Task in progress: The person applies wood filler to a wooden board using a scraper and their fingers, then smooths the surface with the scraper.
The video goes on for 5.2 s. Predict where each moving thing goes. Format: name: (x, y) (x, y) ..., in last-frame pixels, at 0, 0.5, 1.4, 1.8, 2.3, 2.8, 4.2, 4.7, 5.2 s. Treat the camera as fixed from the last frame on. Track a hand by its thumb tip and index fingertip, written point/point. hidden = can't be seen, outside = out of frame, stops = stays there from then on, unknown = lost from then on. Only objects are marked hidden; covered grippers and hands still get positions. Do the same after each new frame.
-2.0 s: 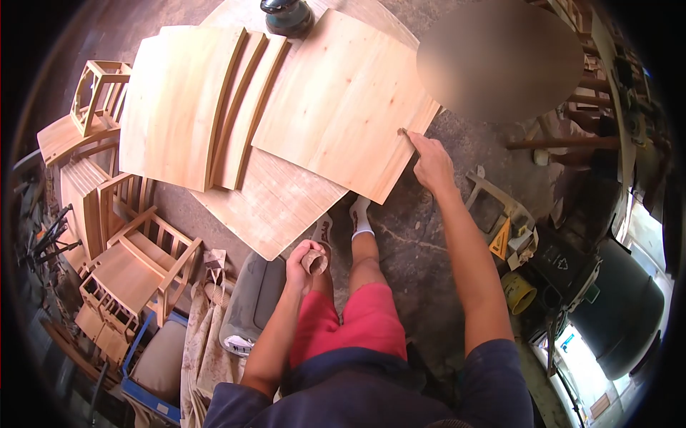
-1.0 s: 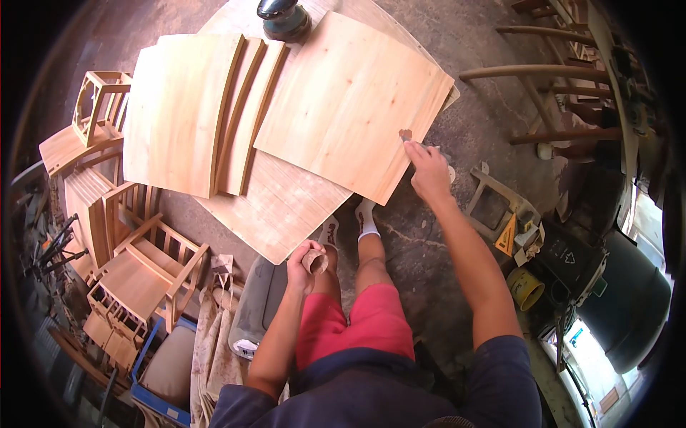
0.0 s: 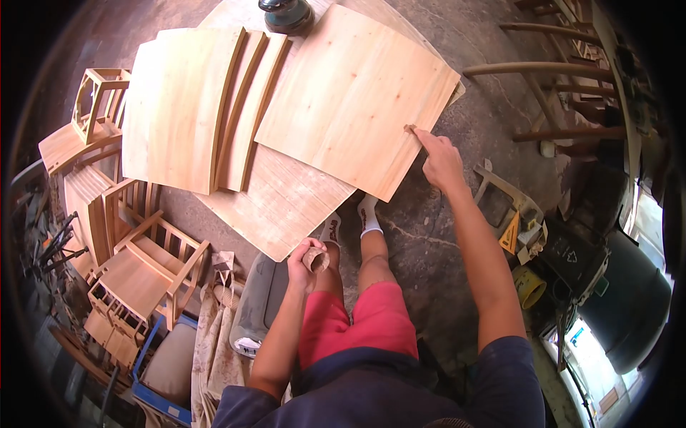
flat metal scraper: (423, 142) (419, 145) (419, 138) (420, 138) (428, 157) (428, 152) (397, 150) (366, 130) (360, 130)
small cup of wood filler: (316, 259) (314, 261) (310, 262) (313, 262) (314, 262) (314, 261) (311, 255) (308, 251) (294, 257)
left hand: (305, 241)/(316, 245) (304, 243)/(315, 247) (299, 245)/(310, 249) (302, 244)/(314, 248) (302, 244)/(314, 248) (302, 245)/(314, 247) (298, 237)/(310, 240) (294, 233)/(307, 236) (280, 241)/(292, 243)
right hand: (432, 154)/(418, 131) (414, 166)/(403, 143) (427, 152)/(410, 130) (428, 145)/(411, 126) (437, 159)/(423, 133) (439, 156)/(424, 129) (410, 163)/(392, 140) (363, 154)/(346, 125) (372, 144)/(350, 121)

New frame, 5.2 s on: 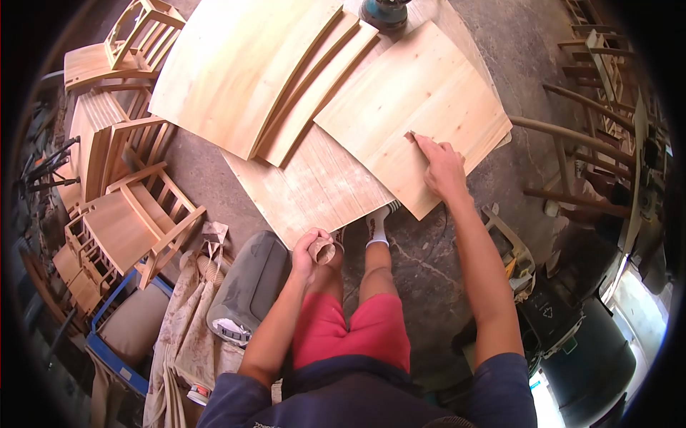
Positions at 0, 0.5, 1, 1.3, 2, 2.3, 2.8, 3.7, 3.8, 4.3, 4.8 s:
flat metal scraper: (427, 148) (423, 154) (418, 162) (422, 146) (425, 172) (439, 200) (431, 212) (405, 174) (397, 169) (388, 175) (377, 177)
small cup of wood filler: (323, 250) (322, 251) (321, 252) (321, 252) (318, 227) (324, 157) (326, 158) (350, 248) (348, 262) (320, 284) (318, 285)
square knotty wooden board: (416, 116) (416, 116) (416, 116) (416, 116) (416, 116) (417, 114) (419, 111) (440, 130) stops
left hand: (312, 230)/(324, 236) (312, 230)/(324, 236) (311, 231)/(323, 237) (310, 232)/(322, 237) (306, 207)/(318, 199) (315, 137)/(311, 121) (325, 141)/(318, 123) (341, 233)/(337, 212) (339, 246)/(337, 227) (311, 270)/(312, 254) (309, 271)/(311, 255)
right hand: (433, 164)/(420, 136) (428, 165)/(414, 139) (425, 174)/(411, 148) (429, 159)/(412, 134) (434, 170)/(428, 148) (451, 203)/(445, 192) (444, 214)/(437, 203) (418, 191)/(405, 168) (405, 189)/(389, 162) (381, 191)/(369, 164) (388, 187)/(372, 161)

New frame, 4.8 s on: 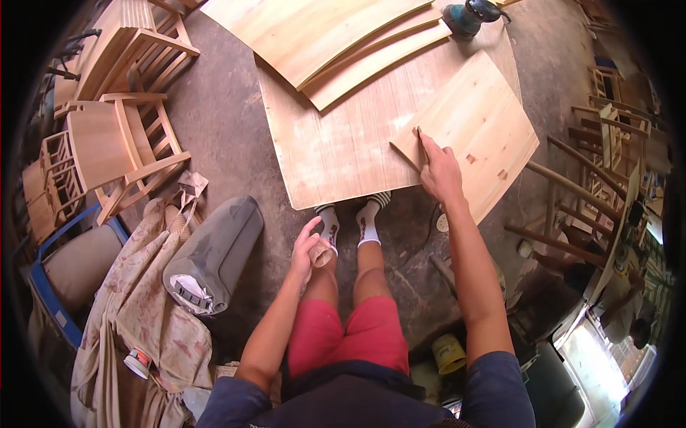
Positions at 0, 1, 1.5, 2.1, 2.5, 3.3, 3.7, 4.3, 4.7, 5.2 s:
flat metal scraper: (423, 151) (424, 144) (417, 159) (426, 147) (418, 157) (422, 156) (422, 145) (423, 144) (431, 139) (429, 154)
small cup of wood filler: (320, 254) (315, 254) (317, 255) (314, 257) (322, 257) (325, 257) (326, 257) (330, 257) (336, 257) (339, 257)
left hand: (316, 234)/(319, 219) (308, 235)/(314, 221) (310, 236)/(318, 223) (310, 238)/(318, 226) (317, 237)/(324, 225) (319, 238)/(326, 226) (320, 238)/(327, 226) (324, 239)/(331, 229) (331, 238)/(338, 227) (333, 239)/(340, 228)
right hand: (432, 163)/(424, 134) (420, 164)/(425, 135) (423, 181)/(420, 148) (431, 158)/(422, 134) (433, 169)/(418, 141) (421, 181)/(408, 147) (433, 164)/(418, 133) (436, 159)/(418, 132) (444, 160)/(423, 127) (439, 175)/(423, 144)

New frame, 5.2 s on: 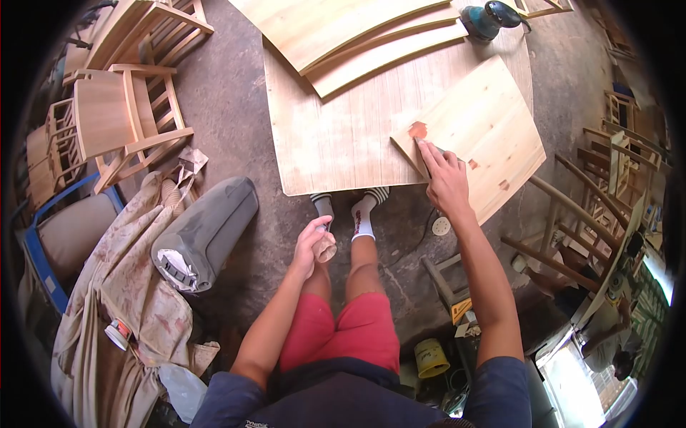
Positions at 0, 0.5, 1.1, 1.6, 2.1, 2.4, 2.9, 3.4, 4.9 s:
flat metal scraper: (429, 153) (426, 164) (413, 157) (423, 157) (417, 153) (406, 200) (481, 238) (479, 225) (556, 270)
small cup of wood filler: (325, 248) (319, 249) (309, 247) (310, 247) (310, 246) (319, 242) (380, 224) (426, 216) (450, 246)
square knotty wooden board: (475, 140) (475, 140) (475, 140) (475, 140) (475, 140) (475, 140) (475, 140) (475, 140) (523, 152)
left hand: (321, 229)/(329, 219) (317, 230)/(325, 220) (307, 228)/(316, 218) (307, 227)/(317, 216) (308, 226)/(318, 216) (319, 221)/(329, 213) (385, 205)/(392, 199) (433, 198)/(436, 189) (462, 230)/(470, 212)
right hand: (437, 177)/(423, 142) (416, 186)/(405, 155) (420, 177)/(414, 142) (431, 175)/(424, 140) (428, 167)/(416, 138) (415, 217)/(406, 188) (492, 241)/(490, 236) (490, 227)/(487, 220) (572, 273)/(570, 258)

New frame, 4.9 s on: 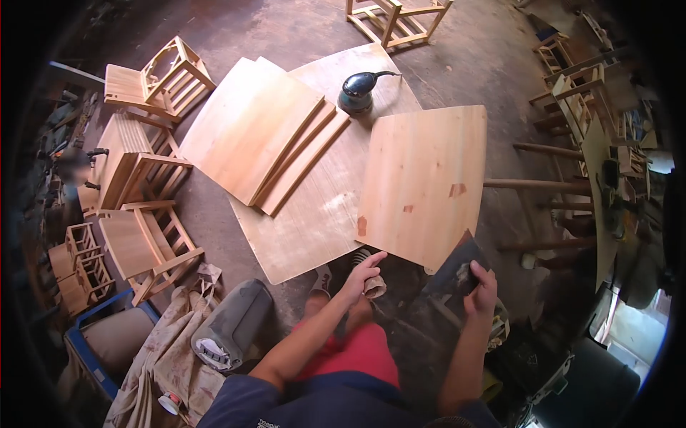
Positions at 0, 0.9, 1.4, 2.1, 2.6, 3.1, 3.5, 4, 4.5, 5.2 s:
flat metal scraper: (457, 269) (449, 248) (445, 220) (447, 230) (450, 218) (438, 223) (445, 215) (436, 230) (412, 262) (438, 259)
small cup of wood filler: (373, 285) (348, 261) (352, 266) (349, 265) (351, 265) (351, 270) (350, 271) (351, 273) (341, 270) (340, 276)
square knotty wooden board: (424, 183) (387, 199) (388, 200) (388, 200) (388, 200) (388, 200) (388, 200) (388, 200) (386, 201) (400, 202)
left hand: (375, 271)/(384, 255) (349, 244)/(349, 233) (353, 250)/(352, 236) (349, 248)/(348, 235) (353, 249)/(352, 238) (353, 255)/(353, 245) (351, 255)/(350, 244) (353, 256)/(353, 245) (340, 255)/(340, 243) (341, 260)/(345, 247)
right hand: (475, 263)/(471, 252) (456, 247)/(458, 242) (446, 231)/(447, 214) (437, 240)/(437, 223) (454, 227)/(452, 211) (444, 231)/(438, 215) (450, 224)/(445, 209) (446, 237)/(439, 223) (424, 263)/(418, 257) (454, 261)/(445, 248)

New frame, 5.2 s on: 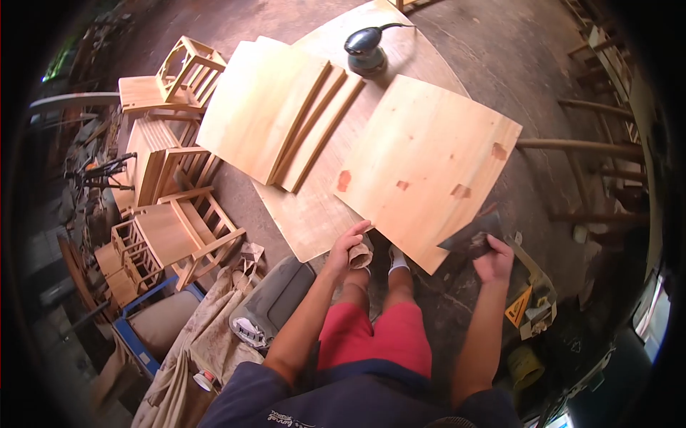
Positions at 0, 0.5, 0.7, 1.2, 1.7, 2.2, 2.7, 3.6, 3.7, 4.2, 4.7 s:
flat metal scraper: (472, 235) (478, 234) (474, 226) (437, 188) (384, 134) (382, 138) (372, 137) (373, 147) (375, 140) (371, 143) (372, 146)
small cup of wood filler: (359, 255) (356, 232) (360, 240) (359, 245) (333, 255) (328, 256) (320, 256) (314, 253) (313, 253) (317, 254) (322, 258)
left hand: (358, 237)/(366, 222) (358, 213)/(368, 198) (364, 225)/(372, 209) (361, 230)/(369, 218) (333, 241)/(341, 227) (328, 241)/(336, 226) (320, 241)/(327, 227) (313, 239)/(323, 226) (312, 238)/(323, 225) (317, 239)/(326, 227) (323, 242)/(332, 233)
right hand: (490, 238)/(480, 222) (499, 237)/(490, 215) (491, 228)/(484, 215) (446, 189)/(443, 168) (390, 152)/(369, 133) (391, 145)/(381, 129) (375, 144)/(370, 132) (382, 157)/(368, 138) (383, 146)/(369, 129) (380, 147)/(367, 131) (377, 150)/(365, 139)

